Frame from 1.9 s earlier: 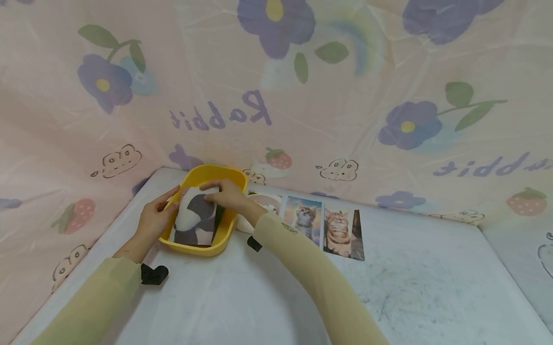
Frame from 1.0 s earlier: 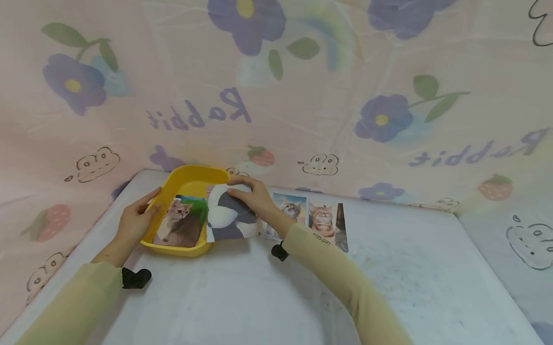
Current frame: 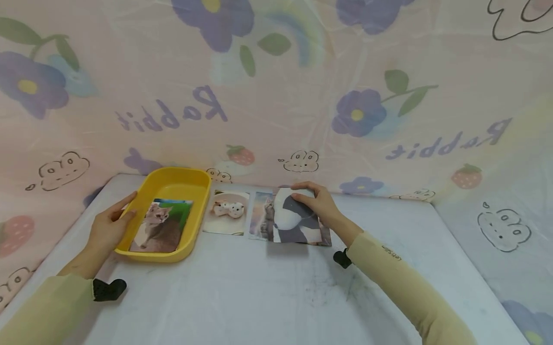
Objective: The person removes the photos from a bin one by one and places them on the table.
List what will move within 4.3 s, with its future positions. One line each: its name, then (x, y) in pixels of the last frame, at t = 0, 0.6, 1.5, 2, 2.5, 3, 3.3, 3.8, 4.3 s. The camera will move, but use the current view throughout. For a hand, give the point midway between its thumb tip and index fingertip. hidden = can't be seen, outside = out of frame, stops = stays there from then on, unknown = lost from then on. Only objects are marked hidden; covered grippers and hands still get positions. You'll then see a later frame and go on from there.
black-and-white panda photo: (297, 216) (340, 216) (356, 223) (352, 223) stops
right hand: (294, 192) (336, 194) (354, 204) (346, 207) (349, 208) (335, 194) (310, 192) (268, 191) (222, 183)

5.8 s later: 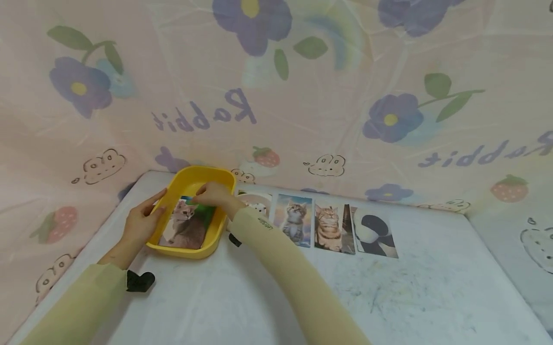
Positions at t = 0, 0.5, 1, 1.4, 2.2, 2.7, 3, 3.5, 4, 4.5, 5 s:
photo of a cat on a green background: (188, 225) (187, 226) (187, 225) (186, 223) (199, 213) (228, 229) (240, 249) (233, 266) (233, 268) stops
right hand: (195, 200) (195, 203) (191, 201) (187, 202) (212, 190) (239, 206) (249, 224) (247, 244) (247, 248) (250, 250) (254, 220)

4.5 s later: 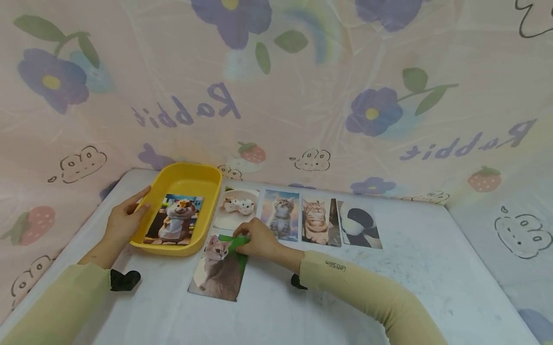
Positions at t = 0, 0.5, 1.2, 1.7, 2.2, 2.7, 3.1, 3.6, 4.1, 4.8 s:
photo of a hamster in a white shirt: (174, 219) (174, 219) (174, 219) (174, 219) (174, 219) (174, 219) (171, 221) (172, 220) (180, 210) (227, 217)
right hand: (237, 246) (241, 216) (207, 191) (190, 188) (184, 202) (183, 204) (179, 201) (180, 199) (196, 183) (242, 193)

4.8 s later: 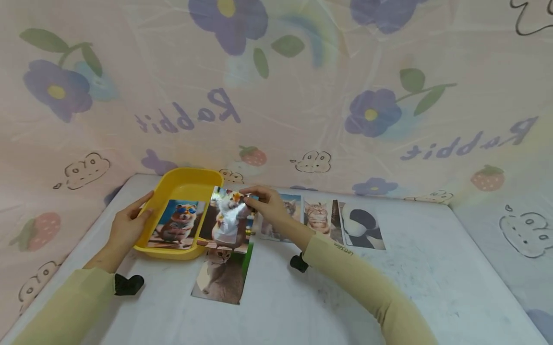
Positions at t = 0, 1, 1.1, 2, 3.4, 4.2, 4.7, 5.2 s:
photo of a hamster in a white shirt: (228, 219) (276, 268) (276, 270) (270, 274) stops
right hand: (243, 196) (286, 243) (287, 246) (288, 236) (205, 195) (182, 196) (184, 200) (187, 205)

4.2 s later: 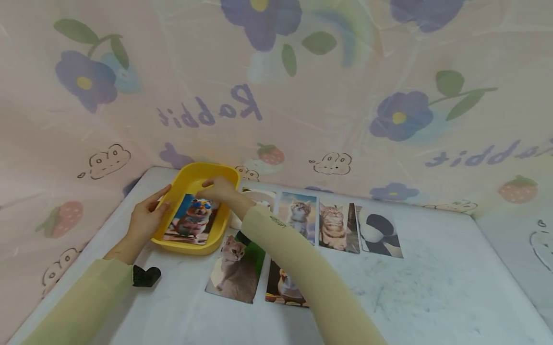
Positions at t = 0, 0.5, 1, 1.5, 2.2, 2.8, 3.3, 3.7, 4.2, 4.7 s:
photo of a hamster in sunglasses: (192, 219) (192, 219) (191, 221) (191, 217) (194, 209) (221, 204) (249, 221) (276, 233) (312, 257) (333, 275)
right hand: (198, 191) (200, 195) (204, 200) (195, 196) (203, 184) (235, 179) (261, 195) (286, 208) (317, 228) (335, 245)

